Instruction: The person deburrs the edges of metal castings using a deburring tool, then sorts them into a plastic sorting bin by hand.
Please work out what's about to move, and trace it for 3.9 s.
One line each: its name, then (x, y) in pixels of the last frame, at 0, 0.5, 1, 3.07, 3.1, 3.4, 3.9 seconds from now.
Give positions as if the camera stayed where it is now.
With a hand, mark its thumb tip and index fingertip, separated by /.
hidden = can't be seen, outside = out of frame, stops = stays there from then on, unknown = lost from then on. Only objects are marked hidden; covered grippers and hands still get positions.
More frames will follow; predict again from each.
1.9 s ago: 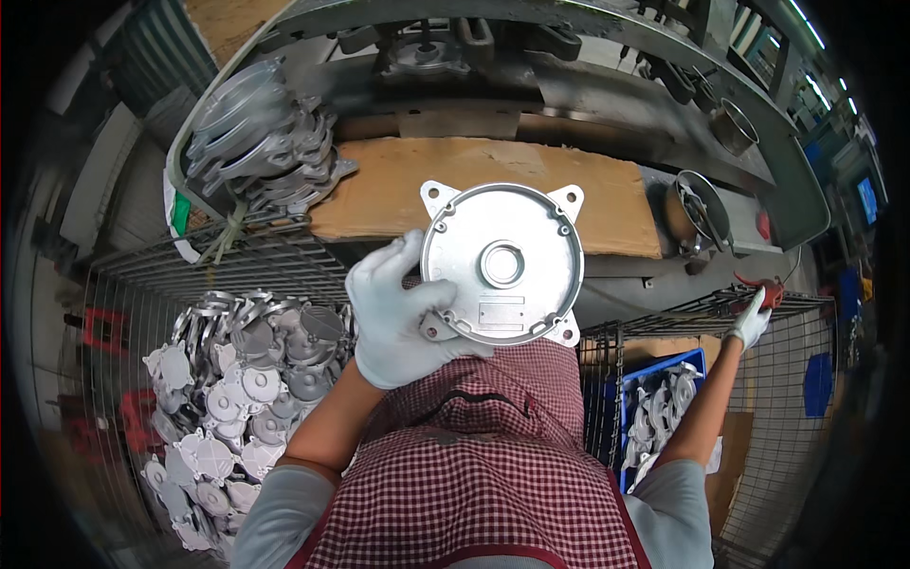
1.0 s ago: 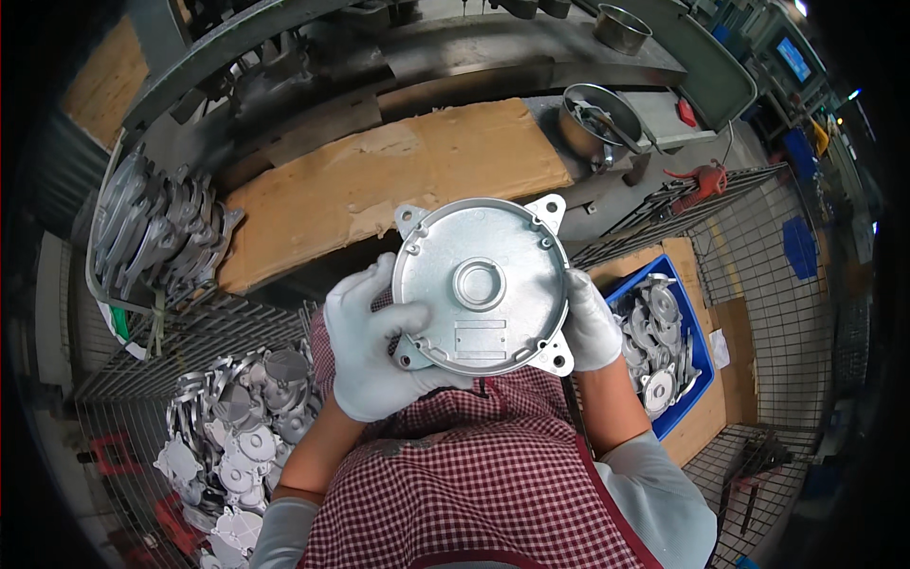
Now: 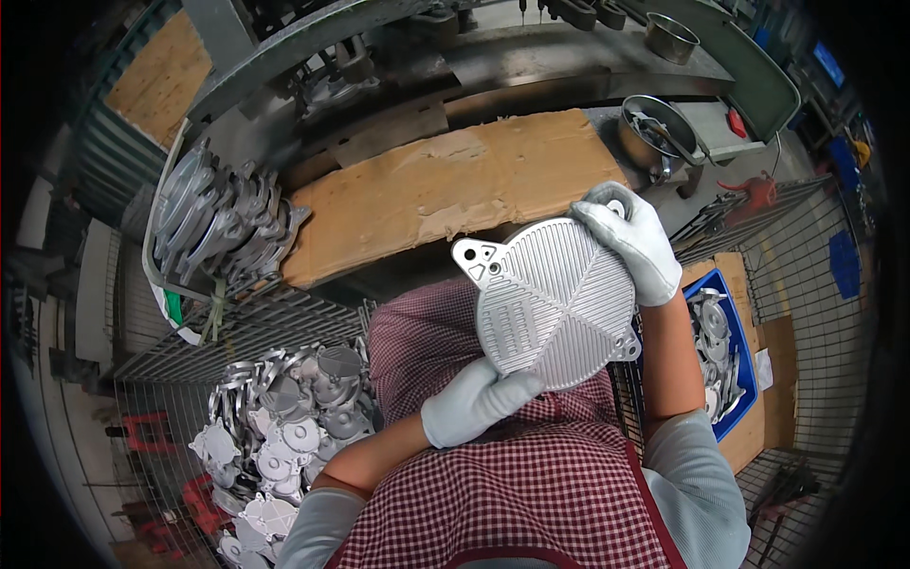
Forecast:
round silver casting with four lugs: (555, 303) (502, 276) (476, 266) (487, 263) (488, 263) (494, 265) (676, 340)
thin wooden-handled brush: (665, 138) (666, 139) (581, 67) hidden hidden hidden hidden
left hand: (537, 379)/(551, 348) (491, 334)/(514, 332) (466, 323)/(491, 316) (432, 307)/(427, 302) (431, 310)/(427, 304) (434, 314)/(435, 305) (449, 331)/(446, 286)
right hand: (570, 210)/(573, 212) (665, 151)/(689, 135) (617, 81)/(622, 78) (546, 296)/(524, 259) (546, 293)/(524, 261) (555, 293)/(525, 267) (684, 353)/(680, 346)

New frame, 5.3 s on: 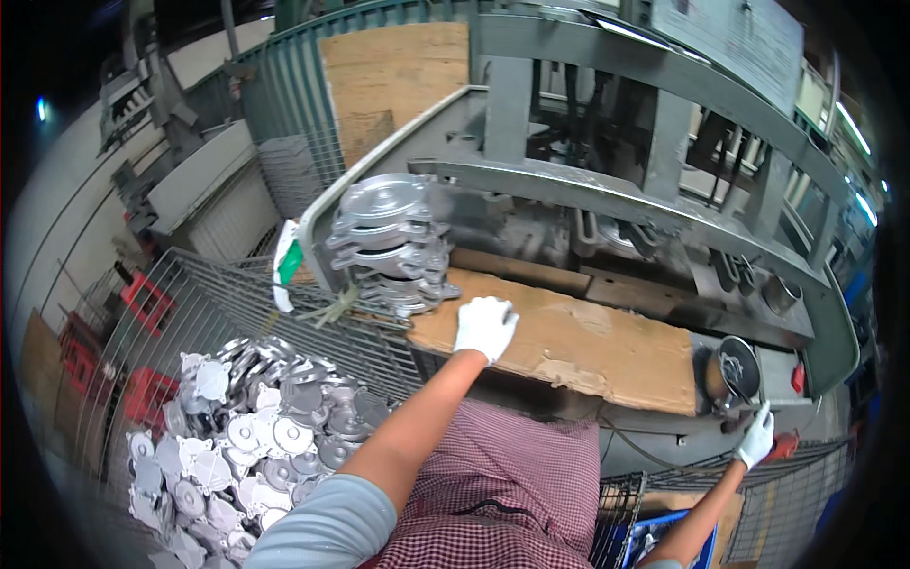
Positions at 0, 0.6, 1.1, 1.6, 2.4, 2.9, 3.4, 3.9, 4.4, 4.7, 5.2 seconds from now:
left hand: (514, 318)/(506, 306) (498, 312)/(496, 309) (496, 310)/(493, 306) (498, 311)/(495, 307) (500, 314)/(497, 310) (500, 313)/(497, 309) (491, 315)/(488, 291) (488, 306)/(484, 289) (494, 309)/(488, 293) stops
right hand: (764, 408)/(765, 407) (758, 404)/(749, 417) (734, 386)/(751, 384) (737, 380)/(743, 377) (738, 268)/(738, 272) (743, 385)/(752, 382) (754, 404)/(751, 410) (751, 403)/(750, 409) (758, 406)/(755, 411) stops

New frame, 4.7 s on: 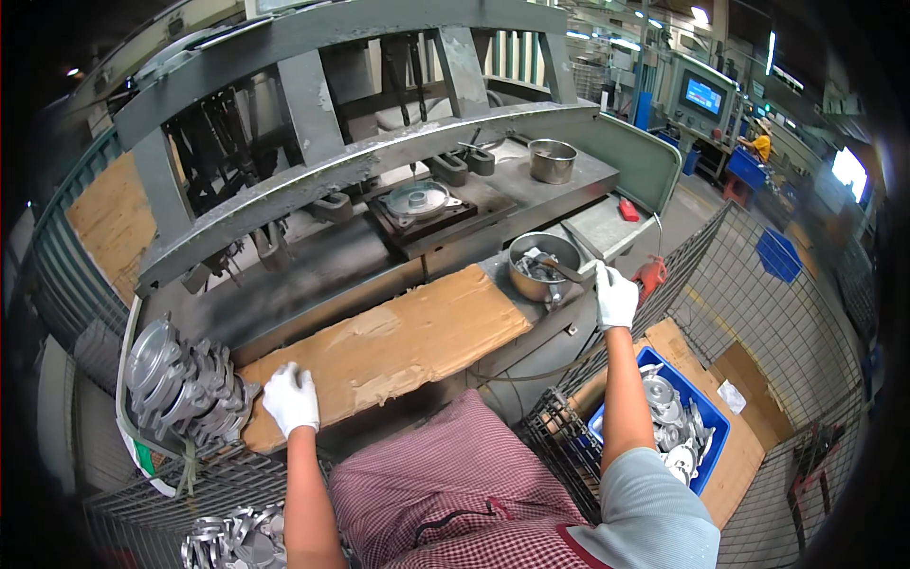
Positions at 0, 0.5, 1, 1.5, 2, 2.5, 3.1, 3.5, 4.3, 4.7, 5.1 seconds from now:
red air gun with metal nozzle: (651, 275) (651, 275) (651, 275) (651, 275) (651, 275) (651, 275) (651, 275) (659, 271) (467, 232) (451, 214) (439, 195)
left hand: (302, 377)/(287, 365) (298, 373)/(287, 367) (300, 375)/(283, 360) (296, 373)/(266, 352) (303, 376)/(290, 365) (304, 376)/(298, 373) (304, 375)/(298, 374) (305, 374)/(300, 375) (311, 375)/(307, 377) stops
right hand: (598, 266)/(601, 270) (598, 266)/(601, 270) (601, 265)/(604, 268) (601, 263)/(605, 268) (601, 264)/(605, 268) (601, 264)/(605, 268) (598, 266)/(603, 269) (654, 256)/(681, 249) (463, 252)/(477, 243) (450, 229)/(473, 223) (442, 210)/(459, 215)

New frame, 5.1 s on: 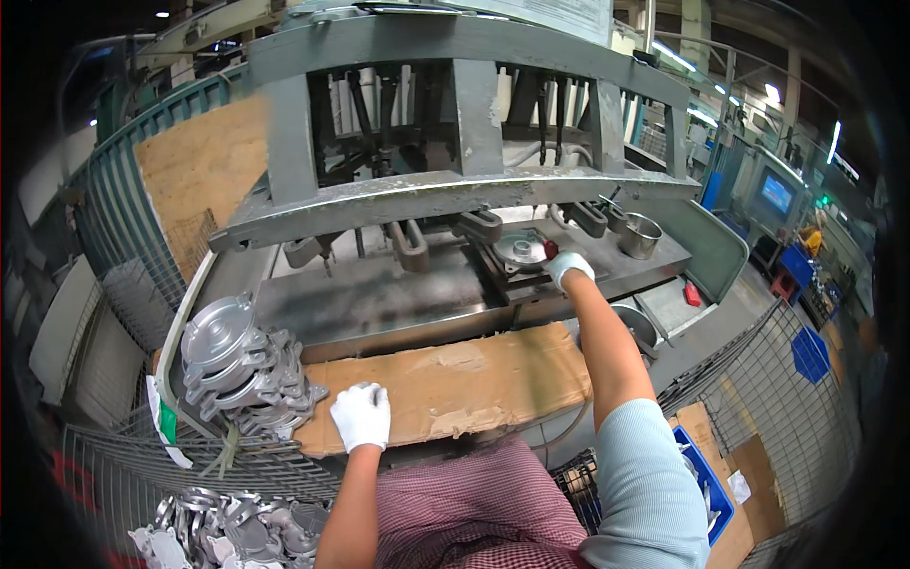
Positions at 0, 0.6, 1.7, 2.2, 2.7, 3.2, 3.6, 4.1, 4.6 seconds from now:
round silver casting with four lugs: (522, 249) (522, 249) (371, 276) (437, 407) (437, 409) (435, 406) stops
round silver casting with four lugs: (218, 331) (218, 331) (300, 388) (374, 293) (367, 275) stops
red air gun with metal nozzle: (550, 249) (720, 348) (715, 360) (715, 360) (715, 360) (726, 343) (519, 435) (461, 421) (505, 391)
left hand: (382, 391)/(376, 393) (387, 399)/(373, 378) (318, 451)/(307, 434) (384, 322)/(371, 319) (396, 315)/(377, 303) (426, 416)/(399, 381) (438, 448)/(405, 411) (441, 444)/(387, 396) (435, 444)/(398, 399)
right hand: (541, 261)/(553, 269) (709, 343)/(721, 337) (371, 320)/(373, 295) (453, 450)/(452, 429) (595, 417)/(609, 391) (709, 333)/(723, 334) (520, 444)/(537, 420) (464, 430)/(484, 408) (502, 399)/(523, 385)

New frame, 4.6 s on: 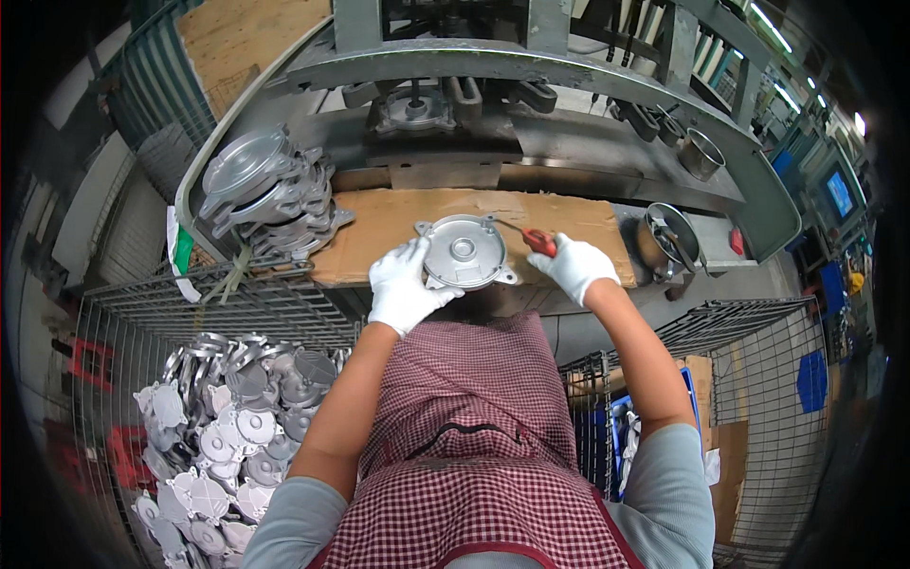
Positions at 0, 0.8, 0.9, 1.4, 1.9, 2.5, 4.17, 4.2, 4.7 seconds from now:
round silver casting with four lugs: (464, 250) (468, 280) (472, 291) (540, 342) (636, 446) hidden hidden hidden hidden
red air gun with metal nozzle: (539, 242) (758, 262) (767, 269) (745, 305) stops
thin wooden-handled brush: (677, 248) (677, 248) (677, 248) (677, 248) (677, 248) (677, 248) (681, 221) (678, 216) (515, 83)
left hand: (453, 294)/(425, 238) (461, 333)/(431, 303) (465, 346)/(430, 317) (524, 398)/(508, 349) (476, 392)/(482, 352) (431, 302)/(421, 280) (406, 228)/(396, 223) stops
right hand: (532, 259)/(556, 252) (736, 261)/(746, 259) (752, 261)/(763, 262) (650, 355)/(616, 346) (653, 445)/(650, 440) (691, 317)/(698, 309) (690, 236)/(695, 234) (687, 230)/(692, 228) (538, 92)/(543, 98)

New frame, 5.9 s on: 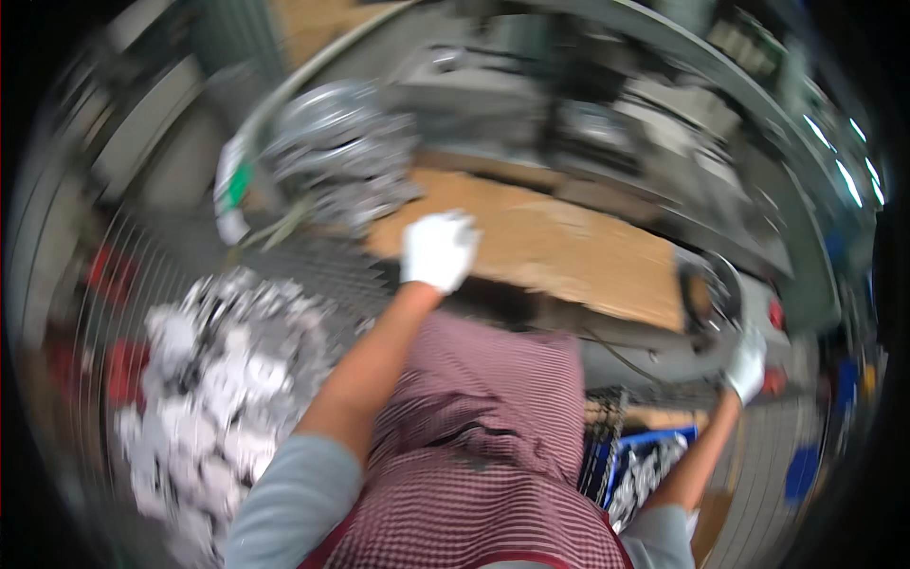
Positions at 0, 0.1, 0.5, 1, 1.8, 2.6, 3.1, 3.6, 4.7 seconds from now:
round silver casting with four lugs: hidden hidden hidden hidden hidden (488, 321) (510, 330) (488, 309) (466, 223)
round silver casting with four lugs: hidden hidden hidden hidden hidden (483, 356) (572, 327) (605, 331) (574, 321)
left hand: (472, 236)/(465, 229) (472, 260)/(466, 241) (363, 355)/(361, 355) (345, 324)/(332, 338) (285, 323)/(279, 330) (419, 364)/(423, 353) (441, 362)/(451, 345) (430, 353)/(438, 340) (504, 327)/(508, 296)
right hand: (744, 341)/(749, 324) (754, 338)/(759, 327) (766, 330)/(770, 325) (771, 334)/(771, 332) (776, 343)/(774, 341) (563, 305)/(495, 287) (625, 337)/(595, 306) (659, 355)/(638, 318) (637, 343)/(605, 302)

